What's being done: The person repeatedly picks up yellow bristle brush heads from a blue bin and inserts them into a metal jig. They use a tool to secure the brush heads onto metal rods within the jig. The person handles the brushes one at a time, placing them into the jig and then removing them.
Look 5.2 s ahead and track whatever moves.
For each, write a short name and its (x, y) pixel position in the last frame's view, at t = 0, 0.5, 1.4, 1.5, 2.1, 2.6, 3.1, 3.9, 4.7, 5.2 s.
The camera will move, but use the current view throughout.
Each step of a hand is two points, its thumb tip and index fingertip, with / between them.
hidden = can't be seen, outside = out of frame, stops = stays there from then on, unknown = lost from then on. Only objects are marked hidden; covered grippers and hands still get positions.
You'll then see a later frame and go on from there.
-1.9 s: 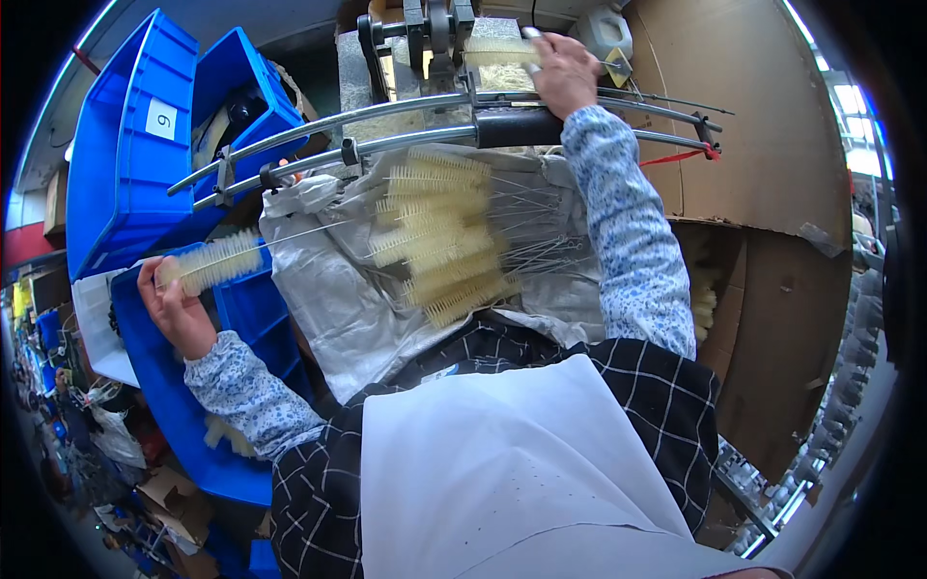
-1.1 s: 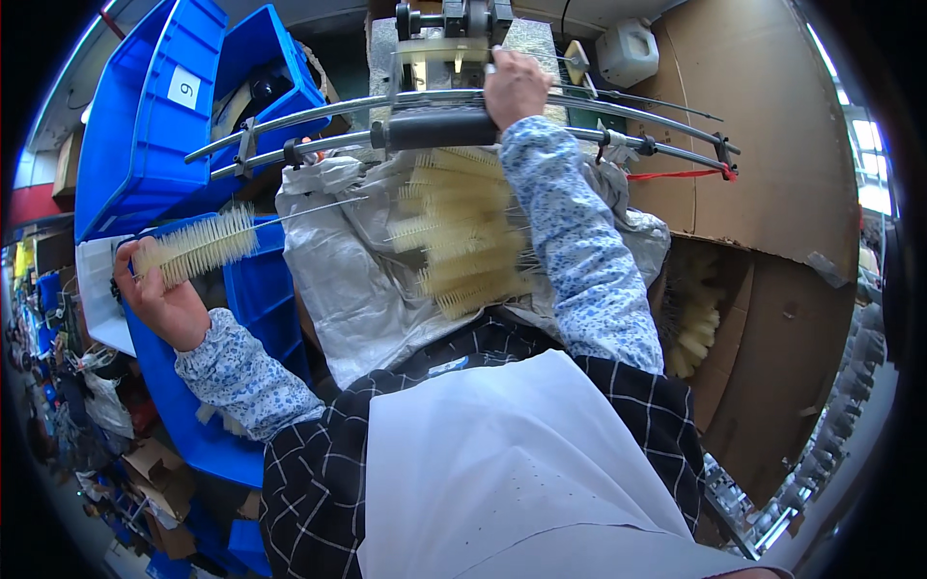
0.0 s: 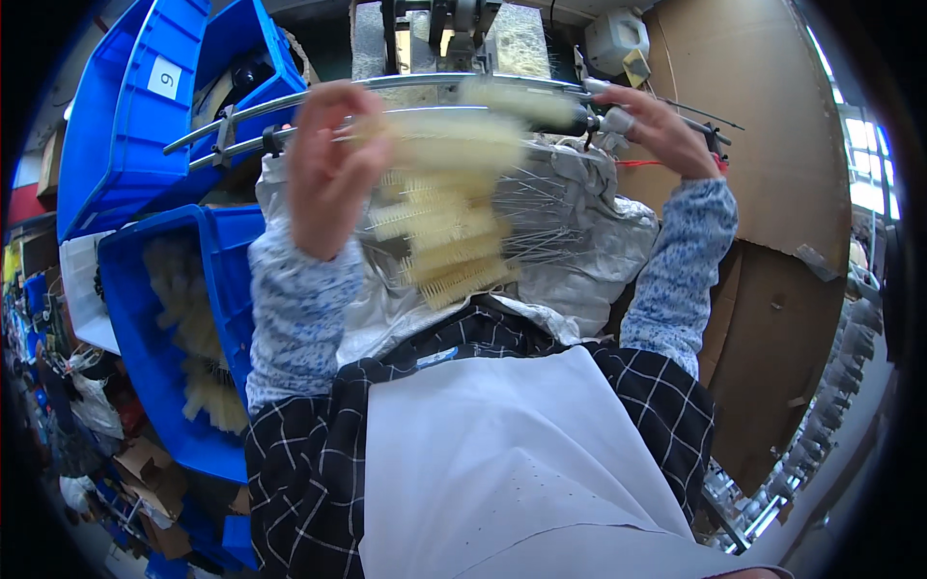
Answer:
yellow bottle brush: (442, 142) (541, 44) (528, 35) (534, 35) (499, 33) (445, 30) (542, 42) (477, 227) (429, 254) hidden
sliding jig carriage with black grip: (550, 119) (550, 119) (550, 119) (550, 119) (501, 114) (434, 111) (554, 111) (562, 115) stops
bunch of yellow bottle brushes: (446, 232) (446, 232) (446, 232) (446, 232) (446, 232) (446, 232) (446, 232) (446, 232) (446, 232) (482, 221)
left hand: (381, 141)/(369, 93) (492, 214)/(492, 151) (494, 239)/(497, 178) (492, 239)/(495, 178) (474, 259)/(490, 201) (475, 262)/(492, 205) (391, 563)/(447, 538) outside/(516, 571) outside/(516, 572) (576, 261)/(573, 192)
right hand: (611, 121)/(599, 94) (550, 65)/(542, 53) (536, 43)/(515, 25) (548, 47)/(541, 22) (545, 60)/(548, 44) (496, 54)/(494, 43) (589, 58)/(591, 46) (592, 174)/(588, 148) (564, 234)/(567, 211) (562, 270)/(543, 266)

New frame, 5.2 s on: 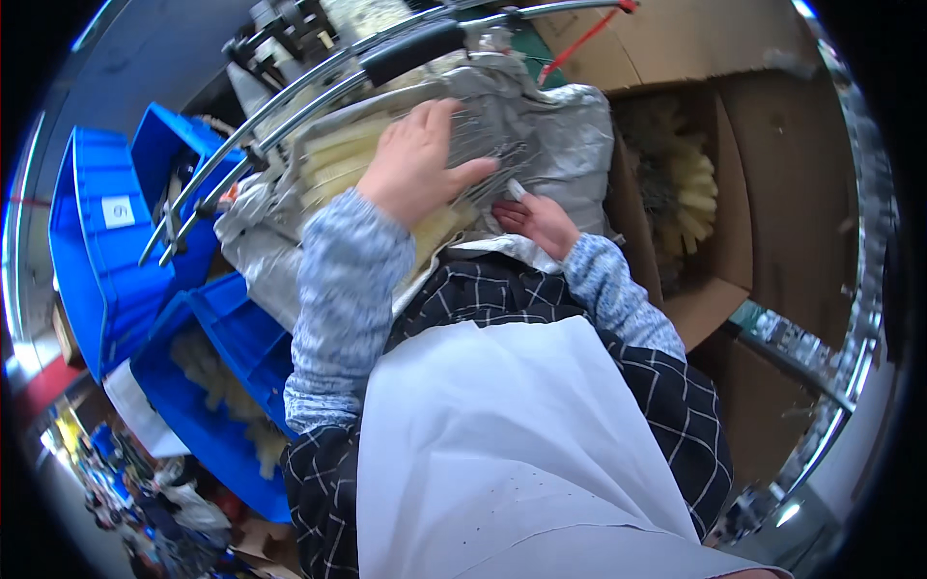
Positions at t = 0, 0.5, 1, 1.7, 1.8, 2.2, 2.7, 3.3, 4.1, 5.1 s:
bunch of yellow bottle brushes: (398, 181) (379, 214) (389, 211) (643, 139) (712, 182) (736, 243) (700, 246) (699, 215) stops
left hand: (490, 165)/(453, 106) (445, 165)/(404, 141) (439, 162)/(426, 152) (714, 192)/(738, 120) (684, 182)/(697, 108) (611, 162)/(618, 121) (603, 167)/(610, 136) (590, 159)/(593, 135) (578, 166)/(577, 143) (586, 177)/(589, 156)
right hand: (517, 186)/(500, 192) (453, 161)/(431, 171) (453, 157)/(437, 160) (746, 193)/(738, 175) (793, 240)/(790, 223) (675, 256)/(669, 245) (635, 279)/(630, 269) (629, 234)/(629, 233) (679, 272)/(667, 281) (680, 231)/(693, 251)

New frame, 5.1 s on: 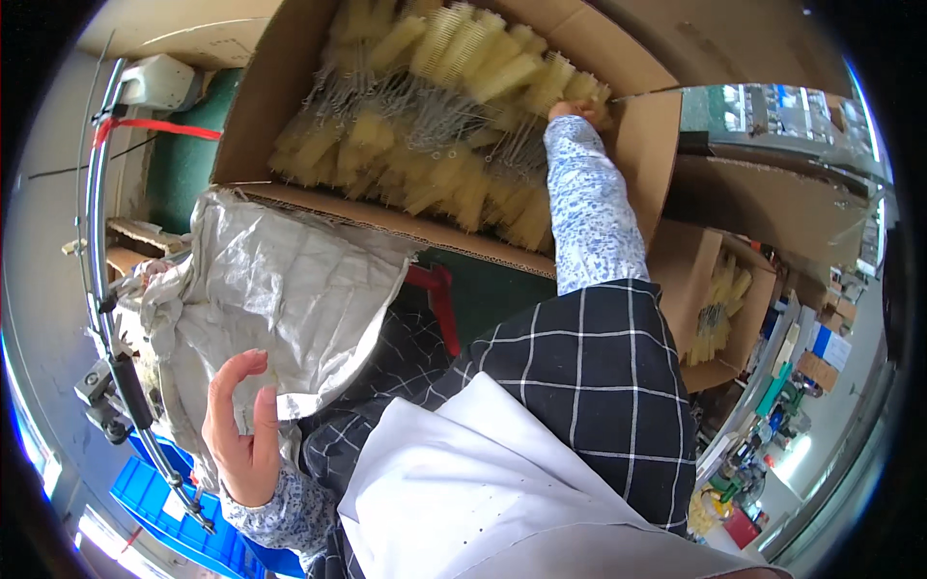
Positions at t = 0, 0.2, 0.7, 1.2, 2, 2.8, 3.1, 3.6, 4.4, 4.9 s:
bunch of yellow bottle brushes: hidden hidden hidden (353, 519) (341, 499) (337, 553) outside (264, 452) (296, 450) (292, 418)
left hand: (267, 392)/(251, 358) (240, 421)/(223, 393) (292, 506)/(280, 497) (355, 534)/(350, 539) (309, 467)/(298, 468) (299, 544)/(288, 550) (285, 549)/(267, 553) (291, 409)/(283, 400) outside (340, 551)/(337, 549)
right hand: (560, 96)/(595, 102) (563, 97)/(590, 88) (423, 45)/(423, 17) (237, 455)/(228, 474) (317, 473)/(313, 482) (315, 476)/(311, 480) (264, 468)/(256, 479) (241, 457)/(237, 457) (313, 436)/(264, 437) (303, 421)/(296, 427)

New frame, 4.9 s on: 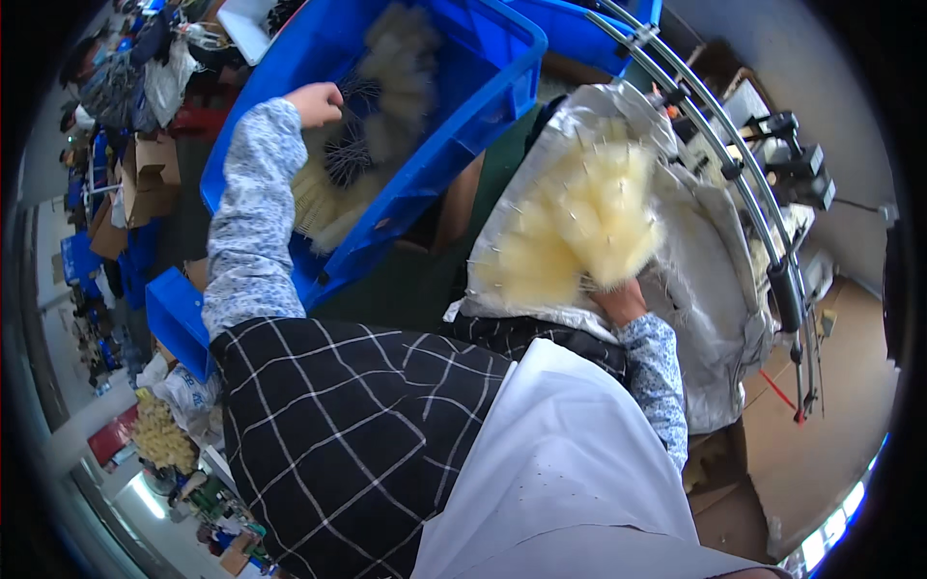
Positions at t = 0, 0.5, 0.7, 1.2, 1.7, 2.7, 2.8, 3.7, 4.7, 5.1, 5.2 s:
bunch of yellow bottle brushes: (575, 229) (602, 240) (609, 246) (622, 252) (621, 253) (615, 277) (617, 272) (582, 229) (555, 256) (561, 248) (561, 248)
bunch of yellow bottle brushes: (397, 65) (397, 65) (397, 65) (397, 65) (398, 89) (392, 66) (380, 72) (333, 53) (663, 127) (660, 106) (661, 100)
left hand: (339, 114)/(338, 103) (369, 144)/(366, 137) (370, 151)/(368, 140) (354, 225)/(354, 214) (376, 122)/(368, 114) (334, 69)/(354, 70) (316, 80)/(332, 79) (265, 23)/(269, 23) (654, 226)/(663, 210) (716, 210)/(707, 199) (720, 213)/(712, 201)
right hand: (591, 281)/(587, 261) (594, 297)/(601, 272) (603, 303)/(609, 286) (614, 306)/(616, 299) (612, 309)/(616, 308) (661, 350)/(668, 333) (667, 342)/(673, 324) (617, 284)/(625, 248) (627, 269)/(664, 249) (655, 207)/(697, 197) (655, 186)/(687, 168)

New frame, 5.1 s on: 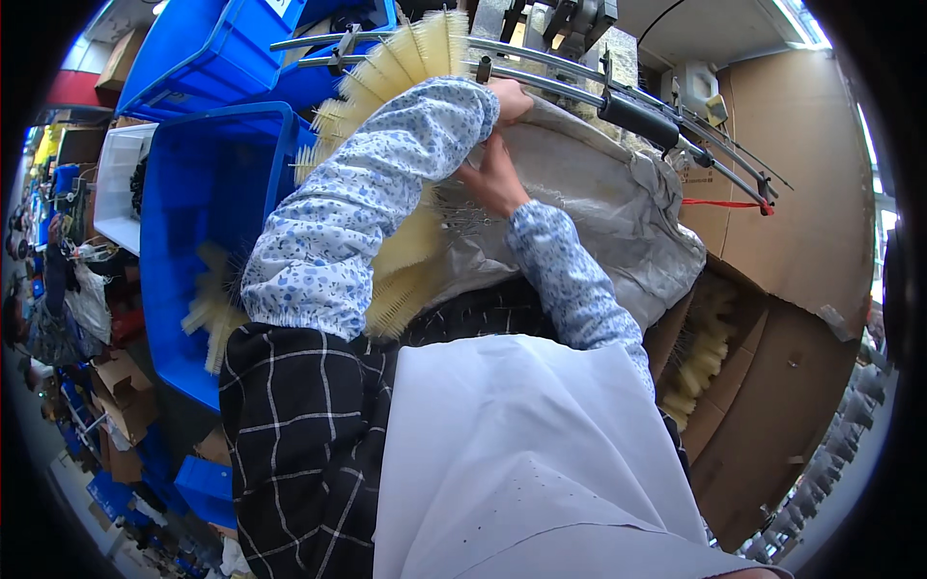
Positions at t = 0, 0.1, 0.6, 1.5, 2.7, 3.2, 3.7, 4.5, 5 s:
bunch of yellow bottle brushes: (403, 263) (403, 263) (391, 257) (417, 250) (415, 263) (425, 271) (427, 278) stops
bunch of yellow bottle brushes: (394, 75) (390, 70) (417, 106) (470, 124) (463, 137) (477, 143) stops
bunch of yellow bottle brushes: (214, 304) (214, 304) (220, 313) (225, 322) (224, 324) (233, 314) (241, 328) (224, 327) (220, 327)
left hand: (522, 111)/(510, 110) (525, 110)/(514, 107) outside (271, 260)/(228, 258) (273, 323)/(257, 294) (257, 312)/(233, 278) (261, 300)/(233, 289) (276, 277)/(232, 278) (269, 301)/(245, 289)
right hand: (455, 161)/(485, 117) (439, 144)/(457, 103) (451, 152)/(460, 128) (481, 162)/(488, 137) (476, 179)/(486, 151) (480, 189)/(495, 159) stops

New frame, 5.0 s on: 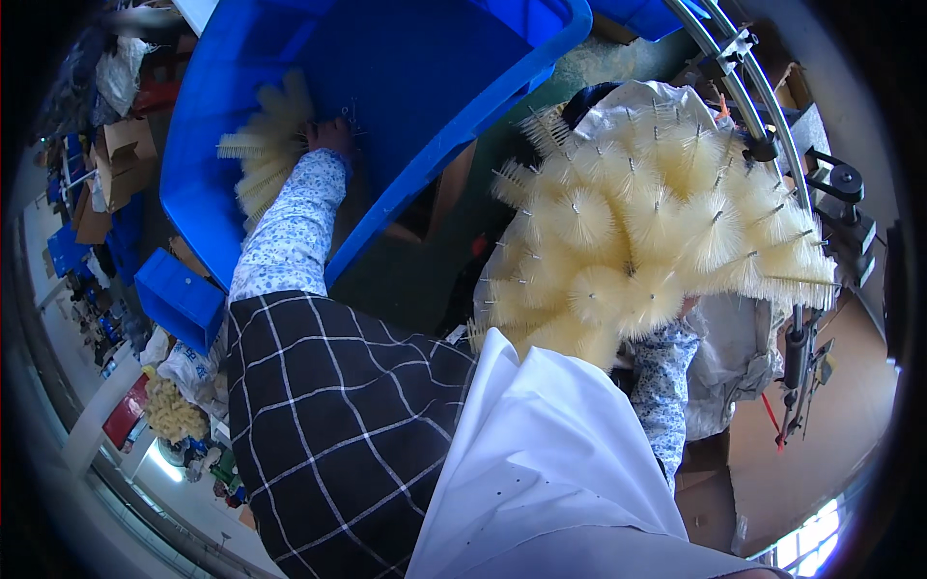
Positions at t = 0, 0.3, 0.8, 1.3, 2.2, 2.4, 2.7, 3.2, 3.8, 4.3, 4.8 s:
bunch of yellow bottle brushes: (568, 301) (568, 296) (570, 295) (550, 323) (527, 384) (527, 384) (527, 384) (527, 384) (527, 384) (523, 336) (519, 293)
bunch of yellow bottle brushes: (691, 213) (693, 210) (691, 194) (688, 164) hidden hidden hidden hidden hidden hidden hidden
bunch of yellow bottle brushes: (282, 149) (281, 149) (274, 160) (231, 183) (659, 119) (674, 142) (653, 131) (659, 136) (665, 126) (681, 144) (653, 150)
white woven sack: (727, 345) (727, 345) (727, 345) (727, 345) (727, 345) (727, 345) (727, 345) (693, 368) (695, 400) (717, 368) (717, 368)
left hand: (358, 153)/(337, 123) (353, 138)/(341, 117) (327, 126)/(305, 97) (190, 85)/(171, 70) (679, 331)/(701, 320) (672, 306)/(685, 294) (652, 257)/(662, 242) (650, 265)/(652, 254) (645, 263)/(650, 250) (684, 448)/(694, 427) unknown
right hand: (667, 259)/(692, 243) (667, 254)/(690, 238) (680, 246)/(696, 228) (686, 227)/(708, 209) (677, 202)/(686, 186) (702, 238)/(704, 214) (694, 305)/(704, 266) (621, 352)/(628, 335) (612, 404)/(608, 386) (675, 258)/(688, 231) (737, 266)/(729, 233)

